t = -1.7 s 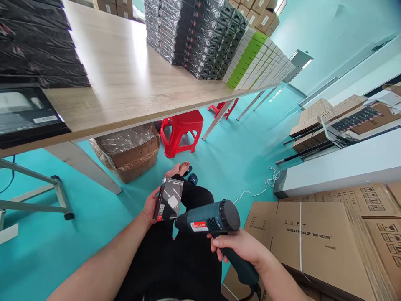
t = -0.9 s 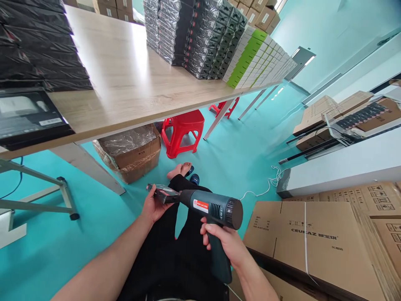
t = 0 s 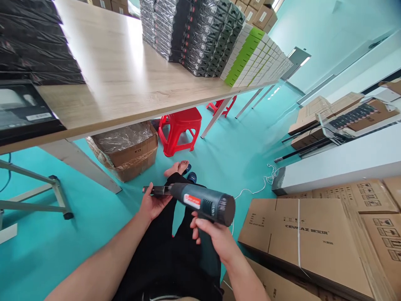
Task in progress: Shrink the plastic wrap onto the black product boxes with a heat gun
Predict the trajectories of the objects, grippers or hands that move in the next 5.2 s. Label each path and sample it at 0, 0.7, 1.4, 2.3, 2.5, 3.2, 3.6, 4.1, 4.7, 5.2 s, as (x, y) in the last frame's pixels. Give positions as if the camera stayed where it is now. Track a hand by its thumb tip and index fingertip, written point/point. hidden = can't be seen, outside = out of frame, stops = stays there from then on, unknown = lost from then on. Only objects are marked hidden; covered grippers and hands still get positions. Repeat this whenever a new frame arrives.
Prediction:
dark teal heat gun: (206, 203) (210, 206) (216, 206) (219, 221) (214, 226) (220, 210) (224, 200) (213, 218) (220, 221) (220, 224)
black product box in plastic wrap: (158, 191) (162, 191) (164, 191) (163, 193) (163, 193) (169, 199) (173, 203) (170, 200) (166, 196) (161, 197)
left hand: (155, 185)/(162, 188) (153, 185)/(160, 189) (152, 185)/(161, 187) (157, 195)/(160, 189) (157, 194)/(161, 190) (165, 195)/(169, 193) (168, 196)/(170, 195) (165, 195)/(168, 193) (159, 192)/(161, 191) (155, 184)/(171, 186)
right hand: (202, 221)/(196, 216) (204, 222)/(199, 219) (212, 218)/(206, 217) (216, 238)/(208, 235) (212, 243)/(205, 237) (216, 227)/(209, 222) (220, 215)/(213, 212) (216, 242)/(210, 240) (218, 244)/(210, 239) (223, 245)/(213, 241)

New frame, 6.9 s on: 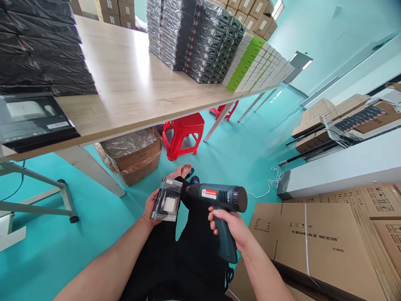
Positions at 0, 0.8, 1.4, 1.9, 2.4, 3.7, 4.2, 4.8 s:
dark teal heat gun: (218, 197) (215, 188) (207, 221) (213, 207) (207, 214) (223, 220) (217, 225) (227, 203)
left hand: (161, 189)/(171, 189) (162, 189)/(172, 188) (160, 188)/(171, 187) (157, 186)/(165, 189) (156, 186)/(163, 190) (160, 197)/(162, 191) (159, 196)/(161, 192) (168, 199)/(172, 195)
right hand: (213, 210)/(208, 209) (216, 205)/(211, 204) (214, 240)/(208, 238) (207, 225)/(202, 222) (204, 231)/(198, 228) (223, 237)/(215, 234) (217, 241)/(210, 237) (224, 218)/(216, 214)

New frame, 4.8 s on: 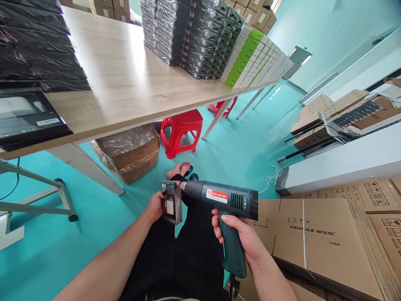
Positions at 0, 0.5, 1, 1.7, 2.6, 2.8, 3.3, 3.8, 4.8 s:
dark teal heat gun: (226, 201) (220, 205) (231, 209) (221, 207) (229, 213) (237, 206) (232, 203) (225, 203) (201, 208)
black product box in plastic wrap: (171, 201) (169, 200) (170, 190) (171, 192) (162, 193) (172, 183) (174, 190) (174, 192) (162, 195)
left hand: (167, 197)/(171, 194) (164, 195)/(166, 193) (164, 196)/(165, 185) (164, 197)/(165, 187) (163, 189)/(165, 187) (167, 191)/(169, 183) (165, 195)/(171, 186) (164, 196)/(171, 187) (166, 198)/(171, 190)
right hand: (223, 215)/(214, 212) (218, 224)/(210, 220) (230, 225)/(222, 222) (219, 221)/(213, 218) (229, 229)/(220, 225) (235, 220)/(226, 217) (231, 218)/(222, 216) (221, 218)/(215, 215) (202, 227)/(196, 225)

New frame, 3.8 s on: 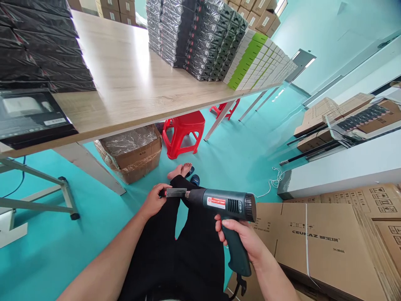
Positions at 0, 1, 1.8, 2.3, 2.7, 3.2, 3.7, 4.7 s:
dark teal heat gun: (226, 205) (201, 209) (212, 203) (216, 204) (212, 203) (215, 202) (214, 206) (206, 226)
black product box in plastic wrap: (174, 192) (162, 195) (174, 196) (171, 194) (170, 193) (166, 191) (166, 192) (157, 195)
left hand: (164, 197)/(172, 188) (166, 198)/(172, 191) (163, 198)/(170, 191) (160, 197)/(167, 189) (161, 197)/(166, 189) (161, 196)/(165, 187) (160, 196)/(163, 189) (150, 191)/(151, 189)
right hand: (221, 219)/(215, 217) (202, 228)/(196, 226) (203, 220)/(198, 217) (213, 218)/(208, 215) (210, 218)/(205, 216) (215, 217)/(208, 214) (212, 221)/(206, 218) (204, 246)/(197, 243)

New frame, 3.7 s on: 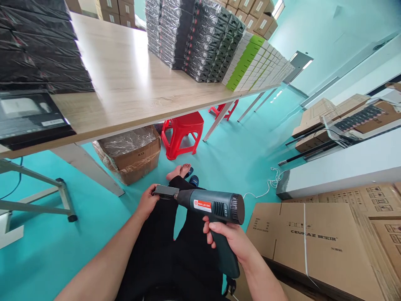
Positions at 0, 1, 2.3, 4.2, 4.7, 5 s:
dark teal heat gun: (213, 207) (205, 227) (198, 214) hidden hidden hidden
black product box in plastic wrap: (165, 192) (157, 196) (152, 196) hidden outside (3, 98)
left hand: (160, 197)/(163, 189) (149, 192)/(151, 190) (144, 187)/(154, 187) unknown
right hand: (211, 222)/(205, 219) (203, 247)/(196, 243) (203, 228)/(196, 227) unknown

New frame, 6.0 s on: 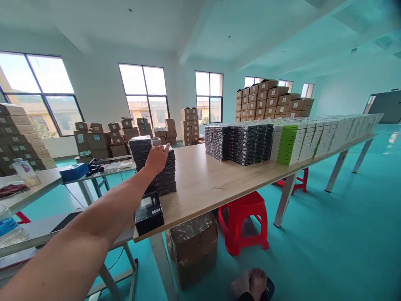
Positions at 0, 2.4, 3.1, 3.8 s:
black product box in plastic wrap: (165, 150) outside outside outside
left hand: (164, 157)/(169, 145) outside outside outside
right hand: (254, 270)/(251, 244) outside outside outside

